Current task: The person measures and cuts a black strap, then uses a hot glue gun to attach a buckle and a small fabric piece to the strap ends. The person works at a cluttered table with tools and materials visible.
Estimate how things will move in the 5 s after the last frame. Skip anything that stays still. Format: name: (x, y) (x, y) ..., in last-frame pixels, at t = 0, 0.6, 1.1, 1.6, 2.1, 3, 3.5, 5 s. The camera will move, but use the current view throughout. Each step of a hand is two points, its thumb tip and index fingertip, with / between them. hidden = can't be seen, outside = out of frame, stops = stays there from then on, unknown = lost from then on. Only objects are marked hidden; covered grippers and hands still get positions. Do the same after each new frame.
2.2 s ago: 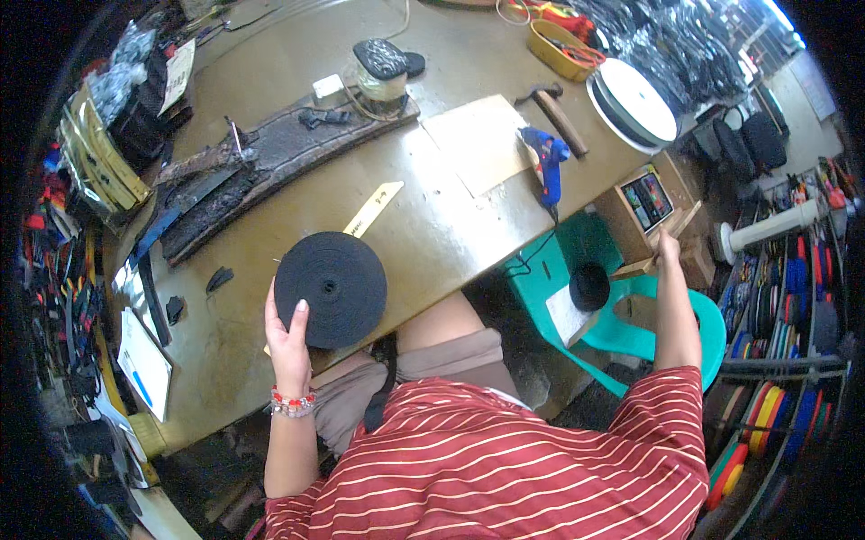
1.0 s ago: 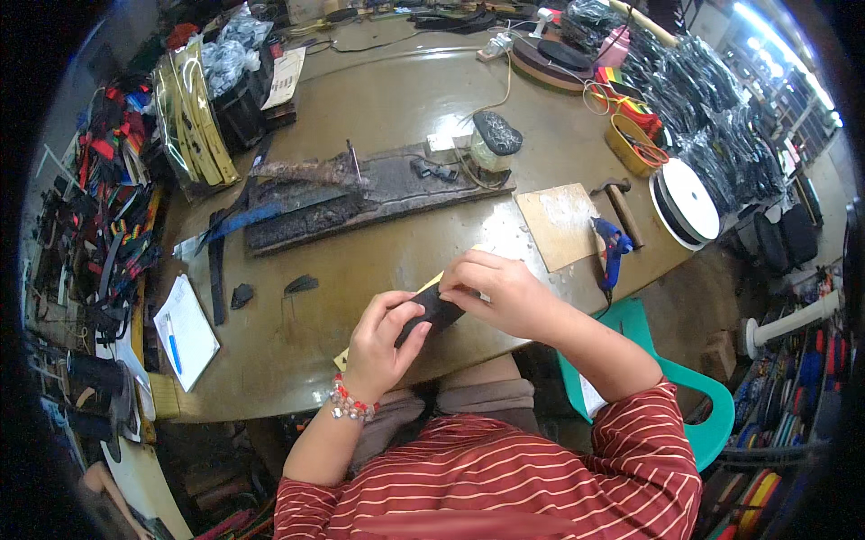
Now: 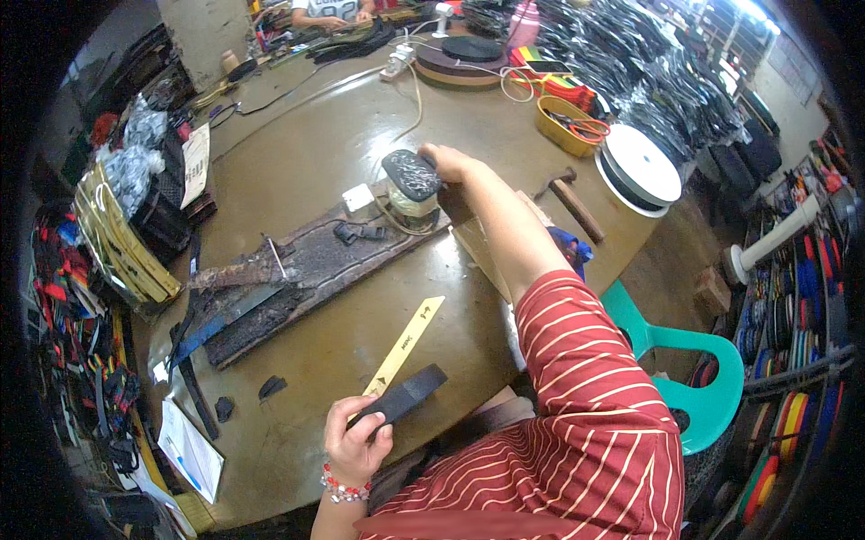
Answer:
black webbing roll: (401, 397) (397, 382) (497, 198) (496, 141) stops
yellow template strip: (403, 348) (403, 348) (403, 348) (403, 348) (390, 371) (338, 388) (324, 406) (321, 388)
black webbing strap length: hidden hidden (376, 346) (360, 352) (331, 389) (321, 386) (321, 386) (405, 301)
left hand: (394, 424)/(380, 415) (373, 403)/(361, 395) (348, 349)/(341, 334) (324, 373)/(322, 374) (280, 432)/(264, 429) (180, 504)/(171, 498) (174, 505)/(171, 501) (313, 448)/(297, 434)
right hand: (427, 186)/(415, 160) (606, 208)/(622, 190) (534, 203)/(534, 216) (402, 339)/(403, 323) (412, 383)/(395, 373) (349, 393)/(329, 389) (334, 415)/(315, 397) (395, 328)/(376, 317)

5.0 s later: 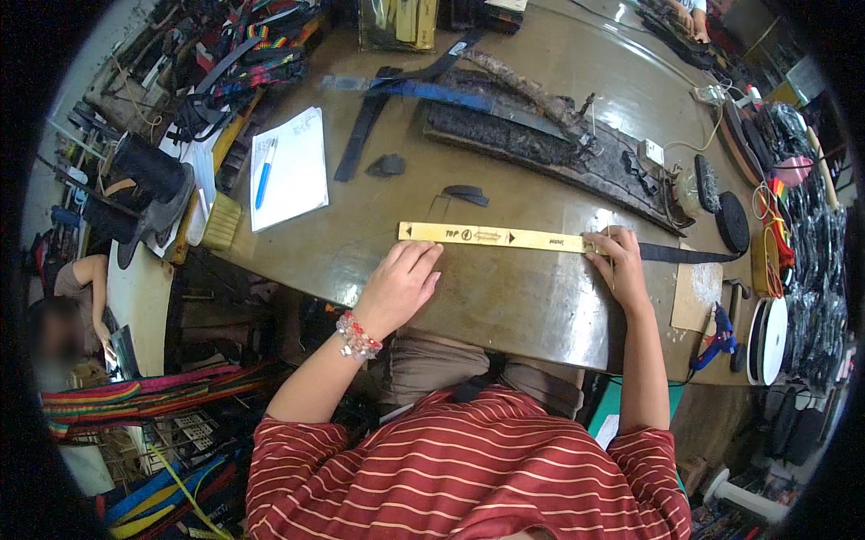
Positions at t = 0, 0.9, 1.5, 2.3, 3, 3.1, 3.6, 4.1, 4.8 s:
thin yellow marking pen: hidden (608, 243) (612, 248) (608, 274) (622, 279) stops
left hand: (435, 275)/(437, 250) (449, 257)/(431, 249) (453, 248)/(435, 248) (453, 253)/(434, 252) (446, 257)/(433, 255) (453, 257)/(434, 254) stops
right hand: (589, 257)/(588, 236) (595, 255)/(597, 235) (598, 254)/(602, 236) (591, 235)/(591, 256) (602, 240)/(597, 265) (608, 242)/(598, 264) (604, 241)/(598, 263) stops

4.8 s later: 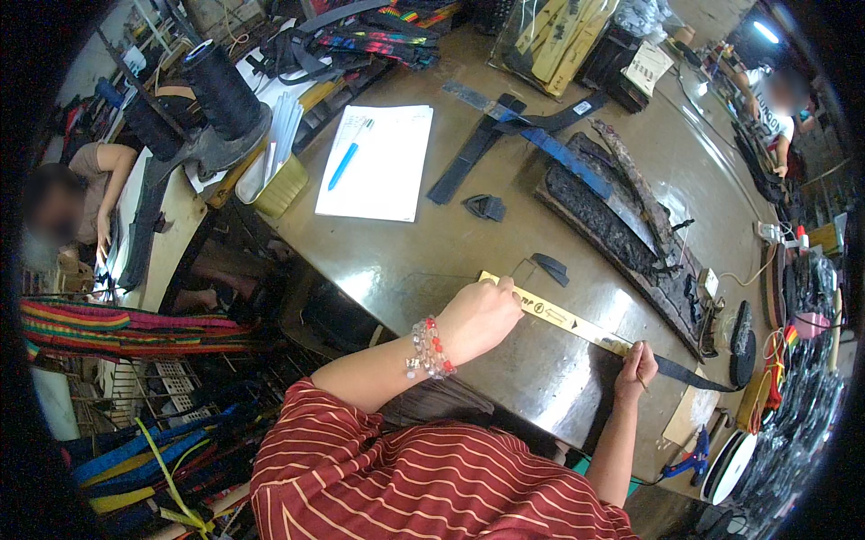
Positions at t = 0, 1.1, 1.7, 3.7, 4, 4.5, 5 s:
thin yellow marking pen: (642, 383) (549, 295) (509, 266) (654, 341) (640, 346) (640, 346) (691, 403)
left hand: (514, 317)/(495, 310) (489, 339)/(490, 302) (491, 339)/(493, 308) (586, 360)/(622, 345) (586, 359)/(622, 344) (588, 360)/(622, 344) (591, 342)/(600, 324)
right hand: (639, 341)/(630, 360) (548, 291)/(545, 286) (500, 280)/(504, 275) (643, 344)/(644, 340) (634, 353)/(636, 350) (634, 355)/(638, 352) (689, 388)/(681, 379)

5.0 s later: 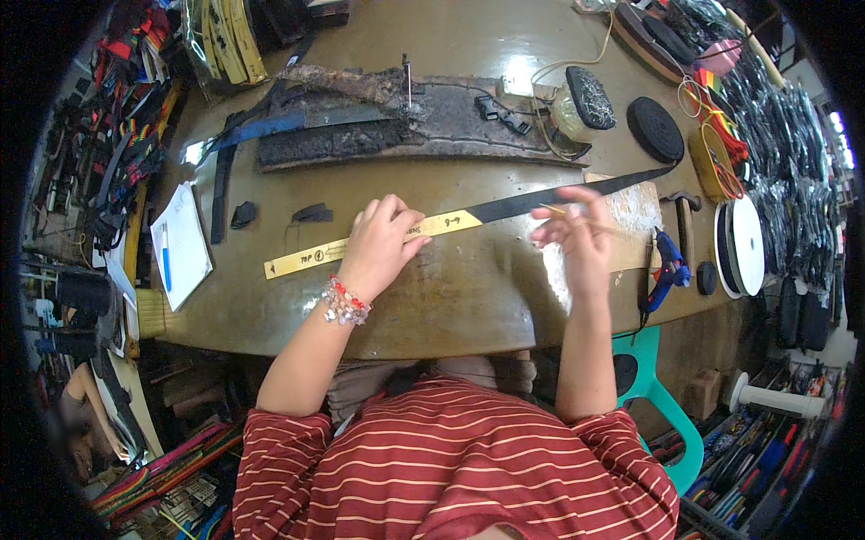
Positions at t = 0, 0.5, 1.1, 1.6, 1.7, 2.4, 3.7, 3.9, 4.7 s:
yellow template strip: (372, 243) (557, 263) (433, 237) (411, 237) (413, 236) stops
black webbing strap length: (507, 207) (463, 219) (324, 267) (280, 284) stops
thin yellow marking pen: (588, 221) (601, 253) (463, 250) (374, 250) (374, 250) hidden (331, 257) (446, 184) (533, 186)
left hand: (421, 240)/(415, 219) (478, 245)/(459, 216) (283, 277)/(274, 275) (344, 306)/(337, 278) (353, 309)/(346, 276) (390, 312)/(354, 267) (412, 321)/(367, 272) (385, 304)/(365, 254) (484, 241)/(501, 210)
right hand: (567, 208)/(552, 205) (654, 260)/(612, 217) (392, 261)/(367, 226) (365, 269)/(350, 249) (361, 270)/(347, 251) (496, 188)/(490, 161) (332, 269)/(326, 263) (437, 200)/(437, 190) (523, 200)/(525, 192)

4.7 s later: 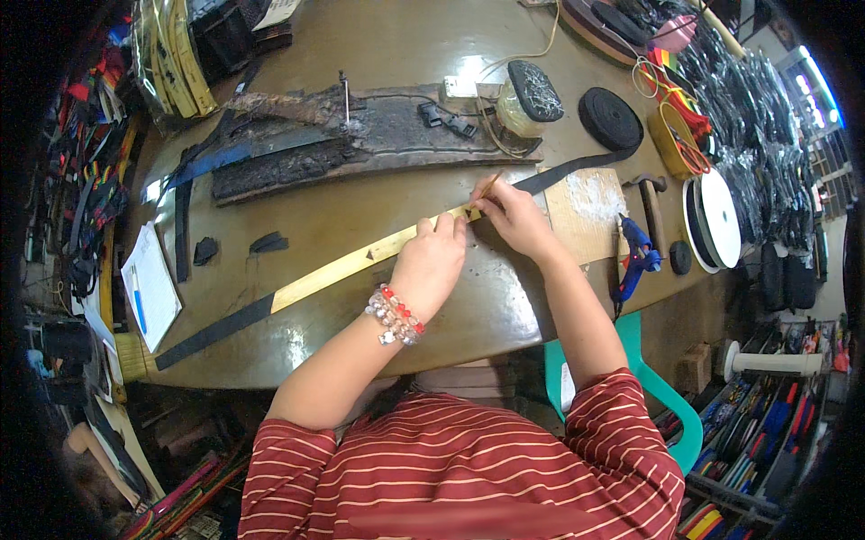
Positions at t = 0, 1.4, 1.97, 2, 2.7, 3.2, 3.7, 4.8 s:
yellow template strip: (376, 252) (373, 252) (374, 252) (374, 252) (130, 58) (287, 98) outside (138, 37)
thin yellow marking pen: (487, 188) (475, 197) (477, 197) (483, 199) (558, 198) (314, 82) outside hidden
right hand: (478, 204)/(479, 196) (478, 204)/(477, 200) (480, 210)/(481, 203) (486, 206)/(487, 199) (540, 177)/(538, 165) (388, 40)/outside outside unknown

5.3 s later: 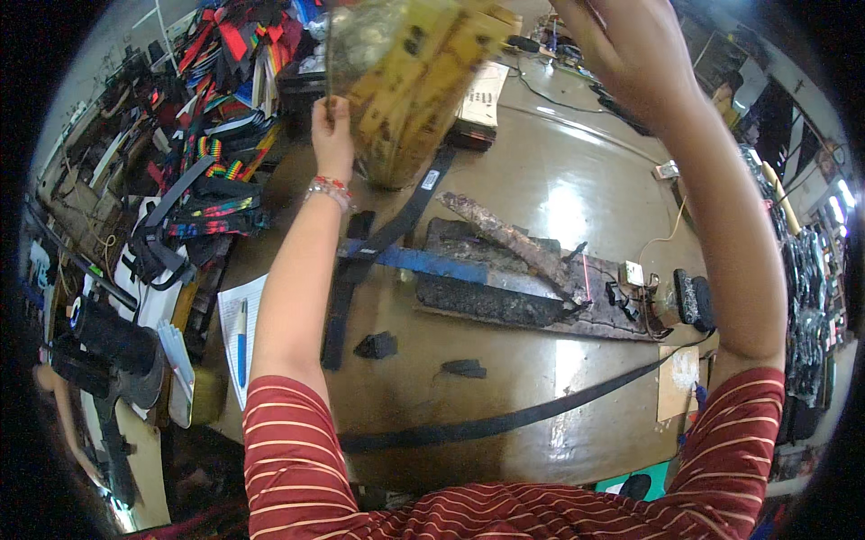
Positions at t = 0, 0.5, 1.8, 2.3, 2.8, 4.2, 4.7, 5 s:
black webbing strap length: (480, 427) (480, 427) (480, 427) (588, 365) (553, 248) (494, 360) (508, 338) (525, 330)
thin yellow marking pen: hidden (655, 184) (598, 287) stops
clear bag of yellow templates: (406, 88) (349, 84) (419, 119) stops
left hand: (340, 102)/(341, 104) (315, 73)/(310, 78) (444, 152)/(443, 132) (594, 382)/(581, 370) (559, 249)/(540, 251) (569, 33)/(561, 36) (277, 242)/(321, 213) (512, 336)/(510, 327)
right hand: outside (620, 172)/(616, 144) (618, 303)/(618, 298) (613, 378)/(616, 368) (586, 255)/(588, 264) (532, 398)/(519, 382) (571, 397)/(567, 390) (572, 367)/(573, 360)

